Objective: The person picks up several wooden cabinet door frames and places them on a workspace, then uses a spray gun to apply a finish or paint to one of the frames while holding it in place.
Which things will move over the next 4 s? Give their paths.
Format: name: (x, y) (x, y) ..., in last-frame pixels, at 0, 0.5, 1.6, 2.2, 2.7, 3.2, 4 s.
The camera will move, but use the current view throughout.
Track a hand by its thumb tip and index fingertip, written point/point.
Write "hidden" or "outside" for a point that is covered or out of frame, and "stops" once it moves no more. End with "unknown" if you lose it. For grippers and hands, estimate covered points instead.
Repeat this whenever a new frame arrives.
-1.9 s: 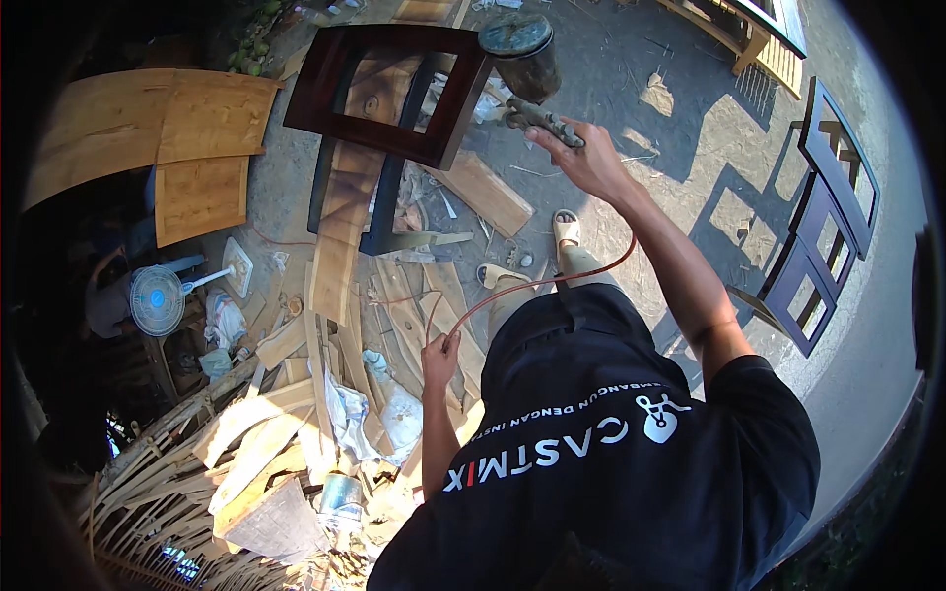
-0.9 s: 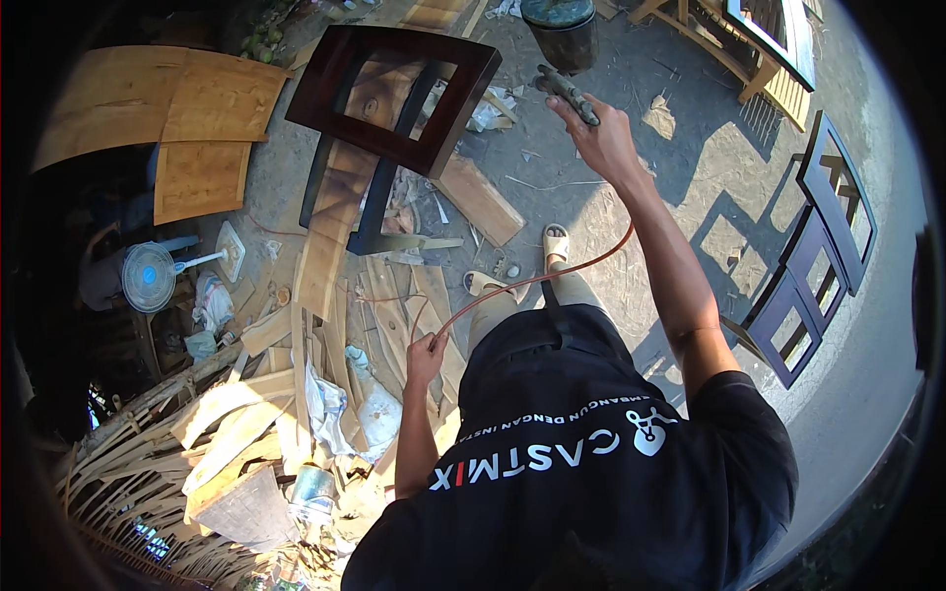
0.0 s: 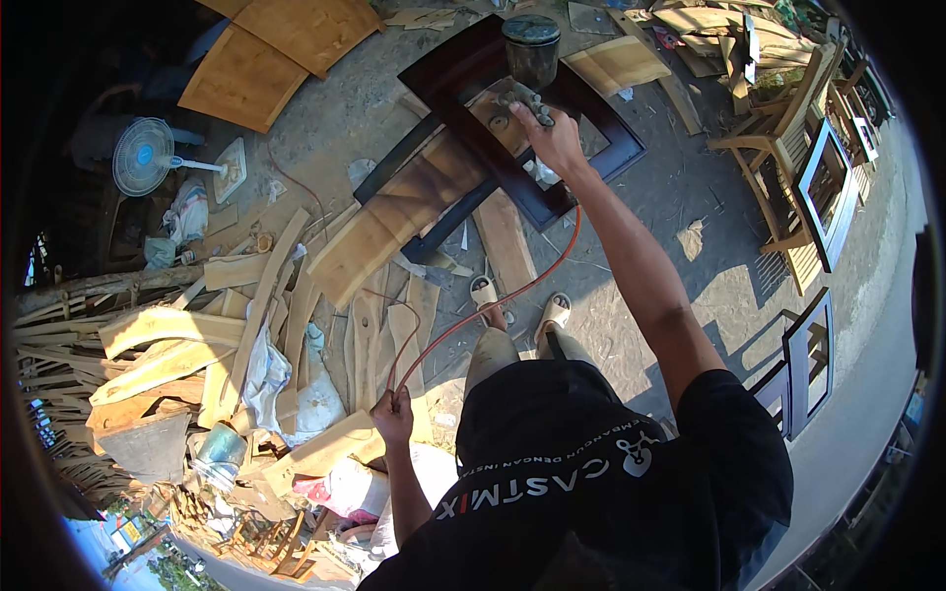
metal spray gun with paint cup: (532, 78) (516, 60) (452, 52) (539, 17) (477, 64) (558, 44) (552, 16)
red air hose: (500, 301) (480, 292) (470, 275) (497, 250) (478, 268) (493, 259) (504, 241)
left hand: (402, 388)/(396, 409) (362, 354)/(356, 372) (362, 328)/(359, 350) (385, 318)/(379, 341) (370, 320)/(365, 342) (370, 319)/(362, 337) (389, 327)/(384, 349)
right hand: (513, 107)/(526, 126) (498, 91)/(521, 108) (441, 86)/(471, 97) (517, 41)/(548, 56) (471, 97)/(490, 110) (534, 67)/(553, 86) (529, 35)/(553, 55)

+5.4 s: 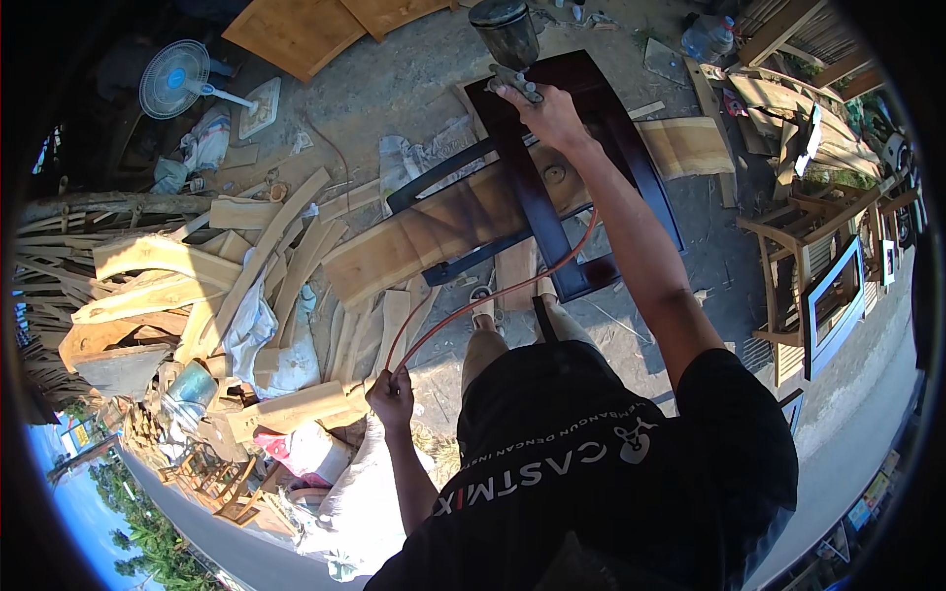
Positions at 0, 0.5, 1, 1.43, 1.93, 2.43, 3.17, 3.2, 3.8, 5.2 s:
metal spray gun with paint cup: (513, 59) (567, 147) (615, 301) (534, 148) (591, 191) (621, 363) (576, 405) (574, 405) (555, 373) (526, 335)
red air hose: (503, 291) (501, 339) (484, 402) (472, 349) (483, 366) (474, 414) (430, 407) (428, 405) (392, 363) (388, 340)
left hand: (401, 366)/(394, 389) (380, 353)/(370, 367) (383, 346)/(363, 353) (367, 344)/(352, 354) (371, 342)/(355, 351) (386, 340)/(367, 344) (344, 368)/(333, 369) (342, 365)/(334, 366) (305, 315)/(292, 313) (296, 308)/(288, 310)
right hand: (500, 93)/(518, 102) (553, 184)/(570, 199) (584, 334)/(595, 366) (509, 189)/(537, 197) (561, 225)/(582, 238) (584, 382)/(586, 403) (533, 407)/(542, 409) (531, 406)/(540, 408) (510, 359)/(521, 372) (482, 331)/(486, 336)

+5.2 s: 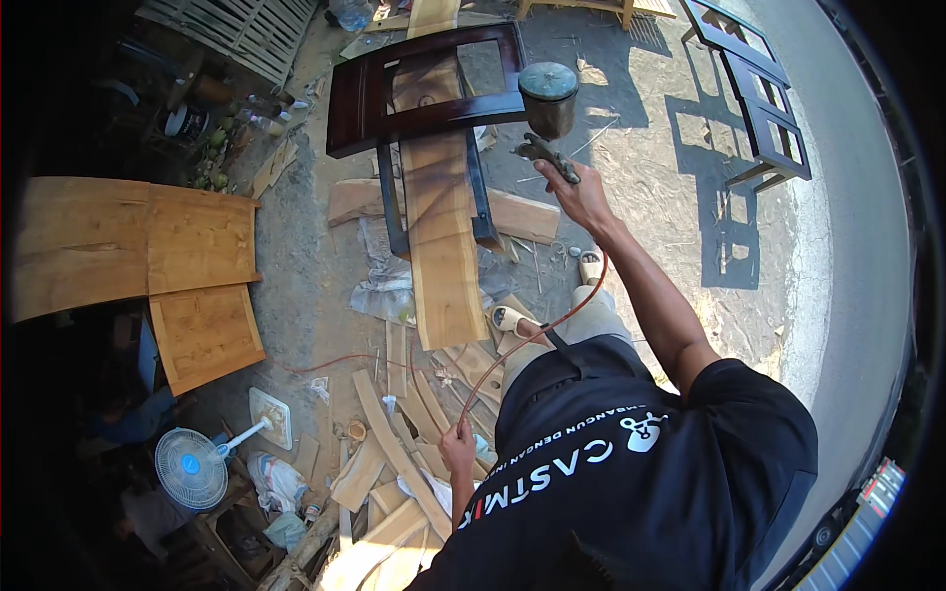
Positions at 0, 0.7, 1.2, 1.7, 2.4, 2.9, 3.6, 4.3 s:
metal spray gun with paint cup: (550, 129) outside (581, 26) outside outside outside (590, 58) (589, 13)
red air hose: (538, 332) (603, 217) (633, 224) (628, 168) (631, 108) (645, 111) (649, 193) (645, 182)
left hand: (464, 420)/(464, 432) (573, 312)/(570, 330) (599, 293)/(598, 313) (611, 254)/(614, 275) (661, 165)/(673, 179) (654, 160)/(664, 175) (658, 260)/(667, 277) (655, 263)/(662, 281)
right hand: (537, 165)/(548, 178) (577, 16)/(584, 37) (605, 46)/(599, 62) outside/(581, 13) outside outside/(581, 4) (624, 78)/(618, 81) (600, 30)/(603, 45)

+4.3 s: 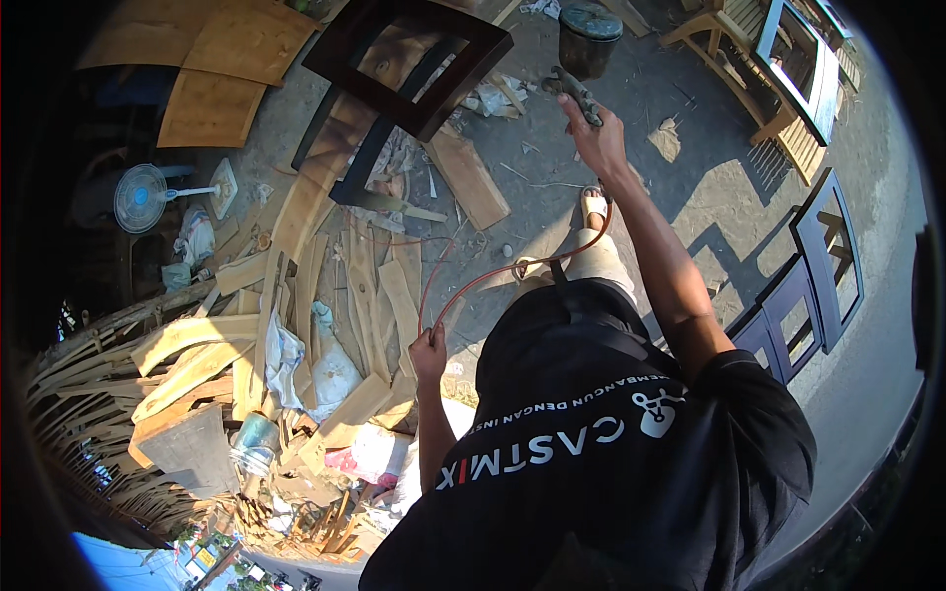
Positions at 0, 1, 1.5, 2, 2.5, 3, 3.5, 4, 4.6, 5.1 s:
metal spray gun with paint cup: (578, 71) (519, 126) (614, 34) outside outside outside outside outside outside outside
red air hose: (520, 264) (513, 286) (565, 245) (623, 159) (596, 105) (543, 74) (616, 110) (641, 114) (598, 84) (615, 84)
left hand: (441, 326)/(435, 341) (442, 332)/(435, 349) (468, 308)/(460, 326) (565, 220)/(560, 246) (596, 187)/(603, 212) (599, 158)/(610, 184) (591, 183)/(596, 210) (591, 176)/(594, 199) (600, 171)/(608, 194) (602, 172)/(610, 196)
right hand: (559, 98)/(569, 116) (516, 176)/(534, 167) (605, 67)/(614, 91) outside/(591, 17) outside outside outside outside outside outside

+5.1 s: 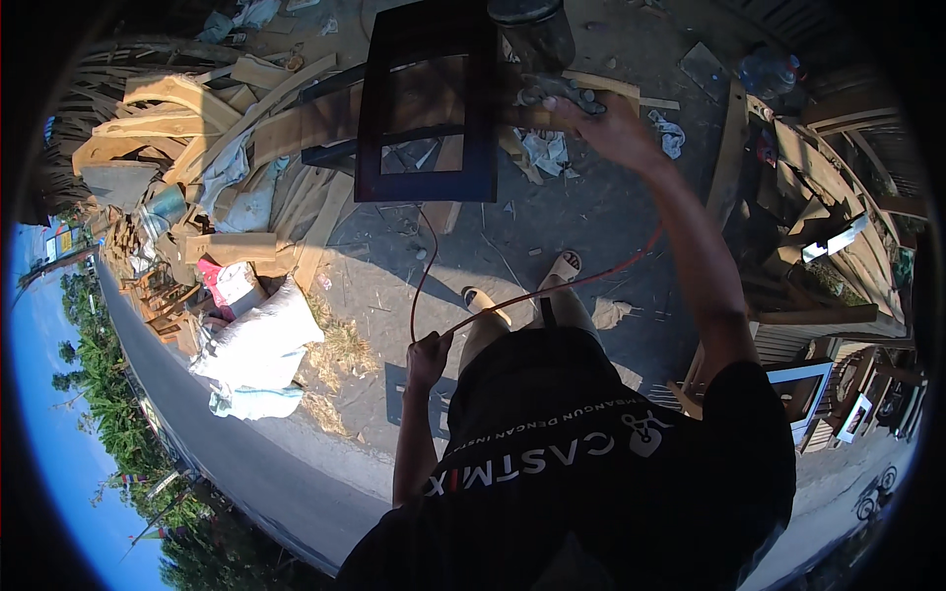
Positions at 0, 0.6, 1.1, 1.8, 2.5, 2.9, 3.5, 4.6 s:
metal spray gun with paint cup: (542, 64) (518, 97) (370, 75) (352, 95) (350, 19) (315, 143) (305, 277) (207, 135)
red air hose: (554, 288) (502, 295) (412, 272) (354, 258) (317, 199) (300, 237) (325, 238) (271, 145)
left hand: (450, 334)/(438, 350) (404, 315)/(399, 321) (325, 297)/(320, 308) (291, 248)/(283, 258) (258, 220)/(255, 225) (259, 203)/(254, 207) (274, 194)/(272, 202) (228, 136)/(230, 131)
right hand: (549, 106)/(566, 111) (500, 144)/(520, 135) (356, 114)/(389, 113) (338, 136)/(361, 135) (331, 37)/(362, 46) (299, 152)/(320, 172) (288, 270)/(307, 260) (202, 143)/(228, 128)

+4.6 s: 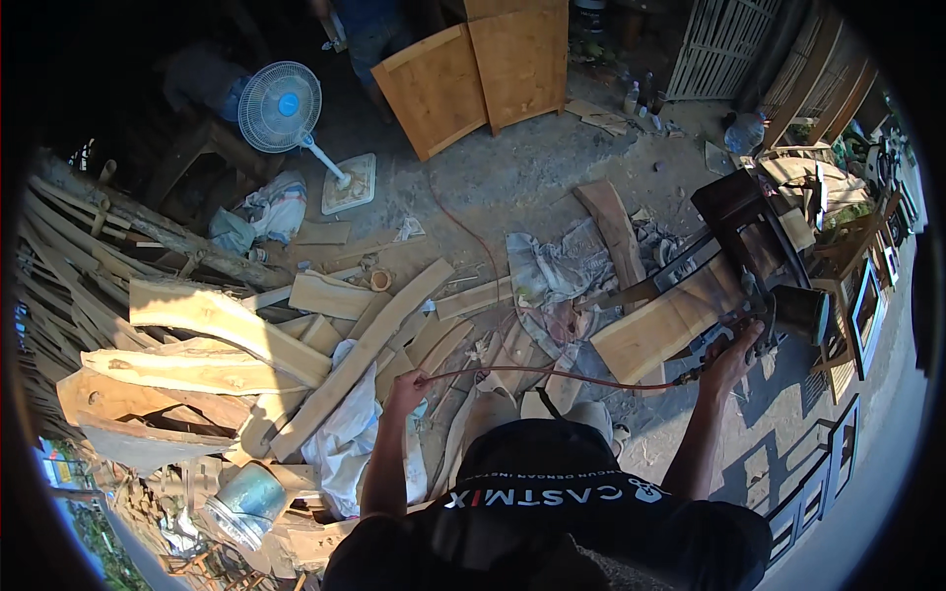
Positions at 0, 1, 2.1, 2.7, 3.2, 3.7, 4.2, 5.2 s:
metal spray gun with paint cup: (776, 307) (648, 106) (695, 163) (721, 159) (752, 176) (784, 130) (816, 150) (796, 152)
red air hose: (547, 372) (570, 193) (597, 114) (624, 122) (659, 129) (722, 85) (768, 104) (804, 161)
left hand: (433, 383)/(429, 374) (598, 176)/(605, 179) (558, 95)/(559, 101) (606, 109)/(606, 115) (578, 106)/(574, 110) (706, 105)/(705, 110) (736, 135)/(736, 145) (829, 236)/(826, 239)
right hand: (762, 324)/(741, 309) (629, 111)/(618, 119) (681, 138)/(675, 163) (704, 134)/(699, 160) (738, 154)/(729, 173) (774, 116)/(769, 130) (804, 131)/(798, 136) (805, 159)/(800, 164)

